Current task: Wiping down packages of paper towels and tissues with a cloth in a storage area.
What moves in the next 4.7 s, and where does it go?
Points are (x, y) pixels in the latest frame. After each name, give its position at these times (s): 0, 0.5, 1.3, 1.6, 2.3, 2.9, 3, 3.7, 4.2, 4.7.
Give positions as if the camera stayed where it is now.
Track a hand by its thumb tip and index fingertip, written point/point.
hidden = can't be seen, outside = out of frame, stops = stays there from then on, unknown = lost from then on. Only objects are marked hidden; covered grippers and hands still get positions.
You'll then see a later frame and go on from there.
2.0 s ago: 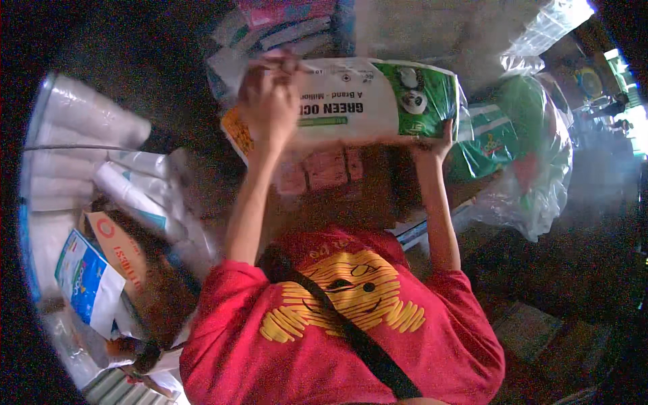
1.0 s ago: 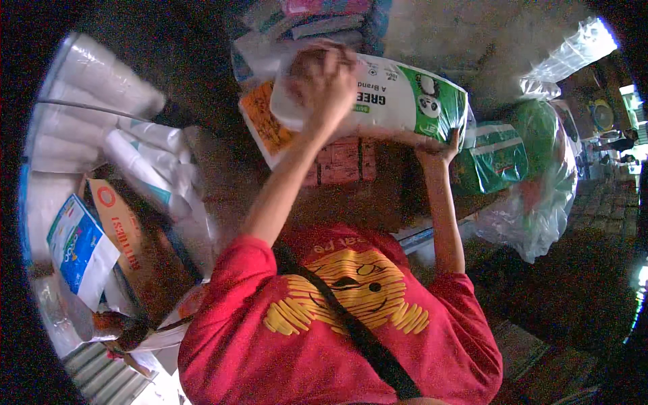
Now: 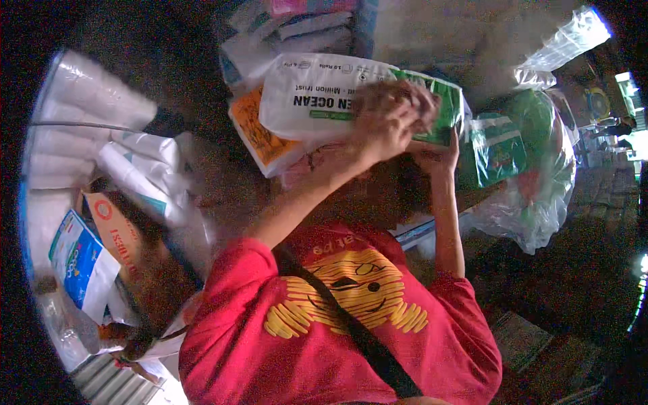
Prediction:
green and white Green Ocean tissue pack: (359, 101) (365, 97) (358, 107) (363, 104) (363, 108) (351, 102) (351, 103) (348, 102) stops
pinkish-brown cloth: (400, 104) (284, 71) (380, 91) (270, 70) (300, 82) (430, 110) (421, 115) (425, 91) (431, 91) (422, 125)
left hand: (408, 124)/(410, 112) (286, 89)/(280, 77) (389, 113)/(388, 94) (293, 75)/(284, 71) (308, 107)/(306, 97) (429, 129)/(433, 105) (434, 144)/(441, 120) (446, 106)/(443, 91) (447, 109)/(447, 93) (423, 150)/(441, 132)
right hand: (454, 127)/(432, 114) (470, 126)/(474, 114) (456, 119)/(447, 116) (456, 122)/(449, 117) (456, 130)/(448, 127) (446, 132)/(445, 120) (443, 134)/(444, 123) (439, 143)/(437, 132) (431, 147)/(450, 114) (439, 126)/(429, 116)

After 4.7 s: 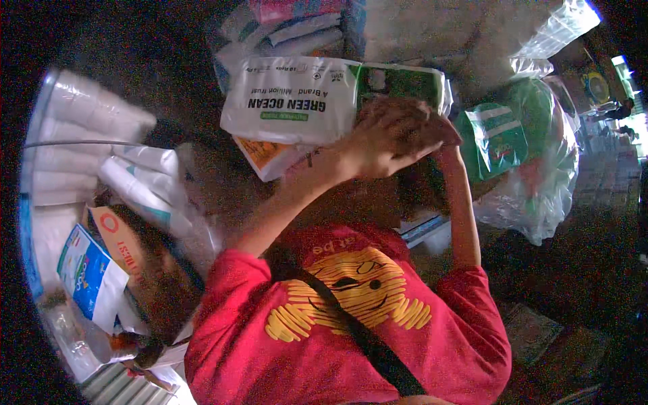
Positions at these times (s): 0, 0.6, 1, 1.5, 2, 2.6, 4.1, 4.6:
pinkish-brown cloth: (415, 122) (415, 117) (386, 69) (378, 77) (407, 105) (381, 106) (303, 70) (272, 79)
left hand: (417, 146)/(434, 127) (424, 149)/(439, 122) (411, 82)/(408, 66) (396, 90)/(395, 65) (420, 139)/(419, 113) (395, 137)/(394, 110) (323, 82)/(319, 73) (295, 90)/(289, 83)
right hand: (435, 120)/(424, 111) (425, 115)/(420, 99) (442, 115)/(429, 109) (435, 106)/(420, 104) (436, 110)/(417, 106) (433, 110)/(416, 107) (425, 109)/(411, 109) (424, 117)/(416, 112)

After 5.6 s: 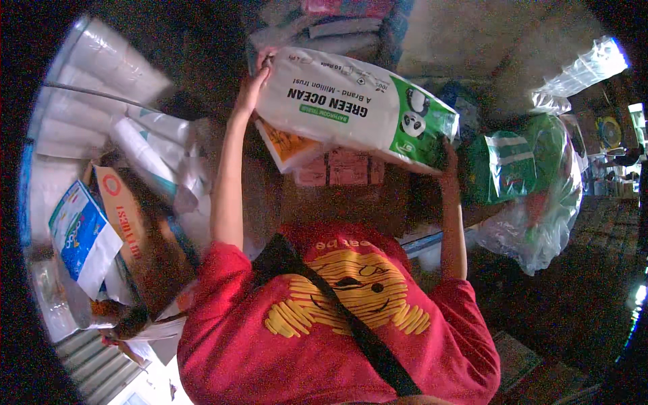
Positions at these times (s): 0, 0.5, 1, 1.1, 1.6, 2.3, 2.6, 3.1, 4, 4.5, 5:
green and white Green Ocean tissue pack: (356, 106) (359, 101) (359, 88) (348, 89) (363, 86) (360, 87) (356, 85) stops
pinkish-brown cloth: (263, 58) (238, 63) (245, 48) (225, 83) (241, 55) (343, 51) (446, 90) (258, 52) (264, 47) (447, 88) (272, 45)
left hand: (260, 68)/(267, 68) (236, 78)/(247, 72) (208, 93)/(219, 81) (220, 91)/(230, 79) (221, 99)/(225, 85) (376, 53)/(378, 51) (458, 118)/(453, 101) (294, 54)/(288, 57) (283, 49)/(278, 53) (468, 119)/(461, 99) (289, 52)/(282, 42)
right hand: (437, 146)/(436, 137) (450, 132)/(443, 128) (442, 148)/(438, 142) (445, 125)/(440, 121) (446, 122)/(440, 119) (451, 116)/(442, 115) (450, 114)/(444, 106) (449, 116)/(439, 119) (444, 119)/(440, 119) (463, 131)/(458, 125) (454, 89)/(475, 62)

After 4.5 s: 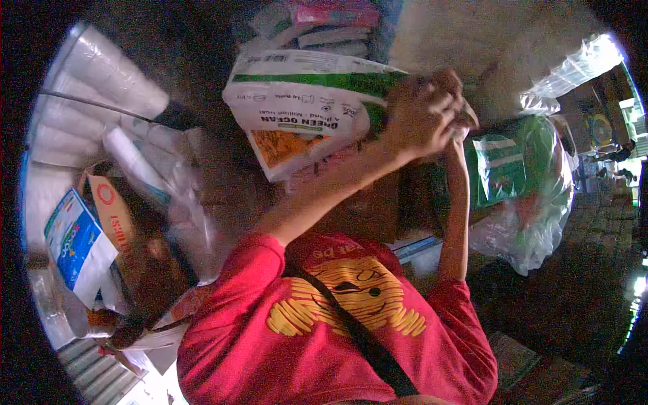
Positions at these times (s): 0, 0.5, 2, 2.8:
green and white Green Ocean tissue pack: (346, 96) (345, 96) (364, 107) (382, 127)
pinkish-brown cloth: (437, 96) (268, 54) (432, 105) (473, 133)
left hand: (458, 126)/(452, 107) (284, 60)/(278, 51) (347, 88)/(364, 72) (377, 153)/(393, 139)
right hand: (453, 138)/(449, 132) (445, 97)/(466, 70) (428, 124)/(436, 99) (480, 136)/(478, 131)

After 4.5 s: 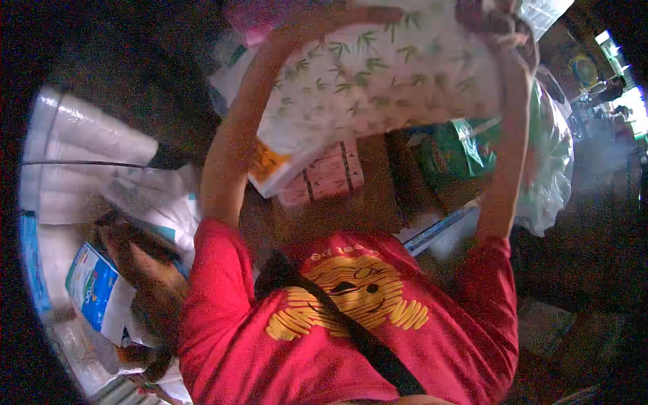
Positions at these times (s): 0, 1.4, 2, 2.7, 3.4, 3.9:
green and white Green Ocean tissue pack: (380, 76) (218, 79) (223, 84) (206, 101) (208, 71) (206, 83)
pinkish-brown cloth: (488, 20) outside (211, 1) (166, 75) (191, 105) (240, 158)
left hand: (391, 39)/(390, 17) (185, 125)/(159, 80) (207, 111)/(161, 77) (140, 96)/(129, 76) (153, 79)/(146, 64) (135, 88)/(138, 71)
right hand: (498, 42)/(502, 22) outside unknown

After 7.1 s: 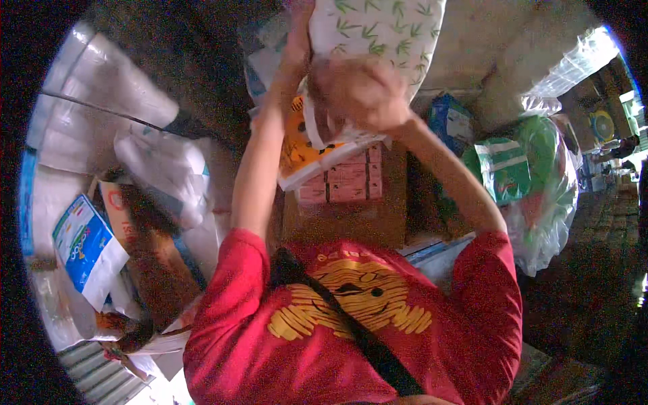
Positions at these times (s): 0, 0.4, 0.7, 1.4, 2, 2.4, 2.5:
green and white Green Ocean tissue pack: (370, 56) (365, 67) (365, 63) (365, 60) (350, 59) (360, 68) (366, 59)
pinkish-brown cloth: (334, 91) (419, 20) (361, 109) (375, 103) (367, 95) (370, 27) (351, 72)
left hand: outside outside outside (272, 9)/outside (268, 6)/outside (296, 0)/outside outside
right hand: (355, 105)/(345, 84) (400, 19)/outside (364, 113)/(351, 102) (372, 107)/(359, 94) (357, 100)/(344, 89) (376, 37)/(379, 12) (347, 90)/(334, 77)

